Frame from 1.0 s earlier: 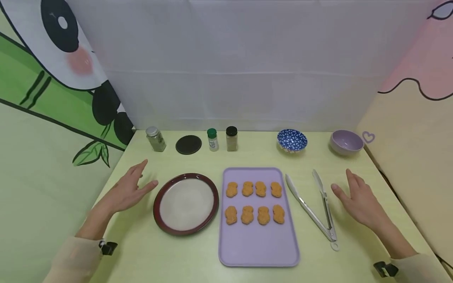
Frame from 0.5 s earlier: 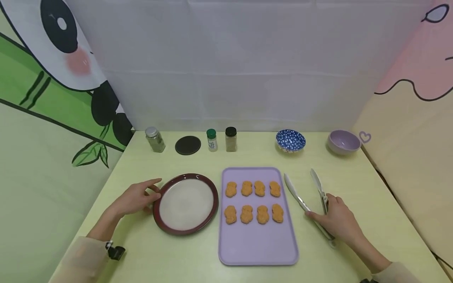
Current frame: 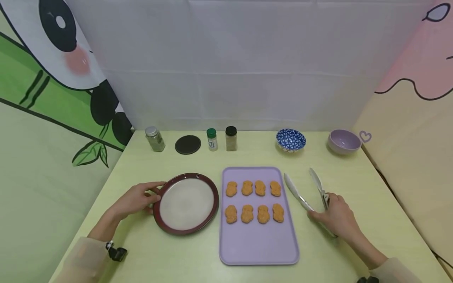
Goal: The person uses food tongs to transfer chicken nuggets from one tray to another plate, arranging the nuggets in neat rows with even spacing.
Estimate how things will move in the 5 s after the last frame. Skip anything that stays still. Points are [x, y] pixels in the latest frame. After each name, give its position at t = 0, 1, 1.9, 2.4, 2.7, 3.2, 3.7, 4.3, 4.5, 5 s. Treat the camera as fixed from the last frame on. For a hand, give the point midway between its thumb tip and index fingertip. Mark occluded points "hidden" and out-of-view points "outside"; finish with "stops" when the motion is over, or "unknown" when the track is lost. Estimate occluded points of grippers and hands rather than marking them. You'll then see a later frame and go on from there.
metal food tongs: [316, 209] [271, 181] [238, 178] [200, 183] [197, 185] [231, 175] [275, 184] [254, 174] [228, 178] [210, 183]
chicken nugget: [231, 189] [231, 189] [210, 181] [174, 187] stops
chicken nugget: [247, 188] [247, 188] [247, 188] [247, 188] [247, 188] [247, 188] [247, 188] [225, 175] [201, 181] [184, 188]
right hand: [311, 203] [270, 181] [237, 176] [198, 181] [196, 183] [229, 174] [275, 181] [253, 173] [229, 176] [209, 181]

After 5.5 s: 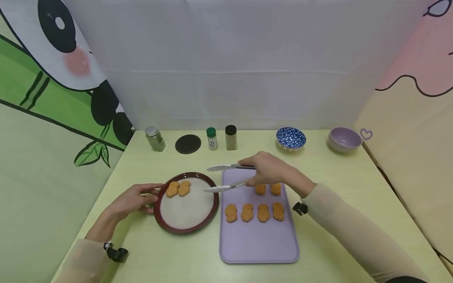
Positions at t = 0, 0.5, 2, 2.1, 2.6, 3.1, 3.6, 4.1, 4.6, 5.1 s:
metal food tongs: [237, 177] [286, 181] [218, 183] [218, 183] [254, 174] [303, 180] [298, 176] [237, 176] [227, 182] [229, 184]
chicken nugget: [260, 189] [260, 189] [195, 186] stops
chicken nugget: [275, 189] [275, 189] [275, 189] [275, 189] [275, 189] [275, 189] [270, 182] [210, 181] [205, 186] [205, 189]
right hand: [236, 174] [287, 177] [217, 182] [217, 182] [253, 172] [302, 176] [297, 174] [237, 174] [225, 180] [228, 182]

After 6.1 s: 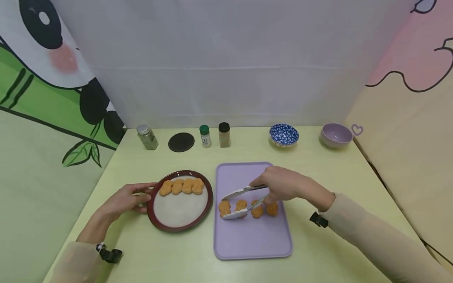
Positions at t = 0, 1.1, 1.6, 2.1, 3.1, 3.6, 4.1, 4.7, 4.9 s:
metal food tongs: [251, 198] [183, 201] [204, 193] [268, 199] [211, 197] [197, 199] [204, 196] [287, 200] [285, 200]
chicken nugget: [224, 208] [159, 207] stops
chicken nugget: [241, 208] [241, 208] [241, 208] [241, 208] [183, 202] [173, 205] stops
right hand: [251, 194] [187, 202] [207, 190] [266, 196] [212, 195] [196, 198] [208, 194] [286, 198] [285, 198]

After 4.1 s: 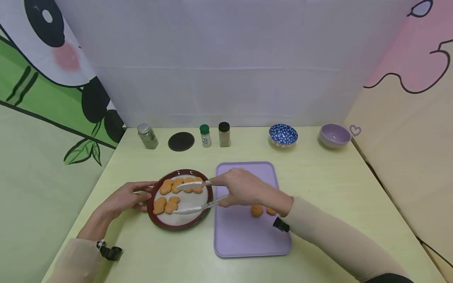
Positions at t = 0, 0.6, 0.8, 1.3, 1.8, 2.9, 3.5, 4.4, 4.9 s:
metal food tongs: [205, 195] [287, 199] [284, 199] [267, 192] [213, 196] [264, 188] [302, 197] [227, 194] [222, 196]
chicken nugget: [257, 211] [257, 211] [257, 206] [238, 197] [186, 200] [183, 203] stops
chicken nugget: [271, 211] [271, 211] [271, 211] [271, 211] [271, 211] [271, 211] [271, 202] [199, 199] [195, 202]
right hand: [209, 193] [285, 197] [284, 197] [266, 191] [212, 194] [263, 187] [303, 195] [227, 192] [219, 195]

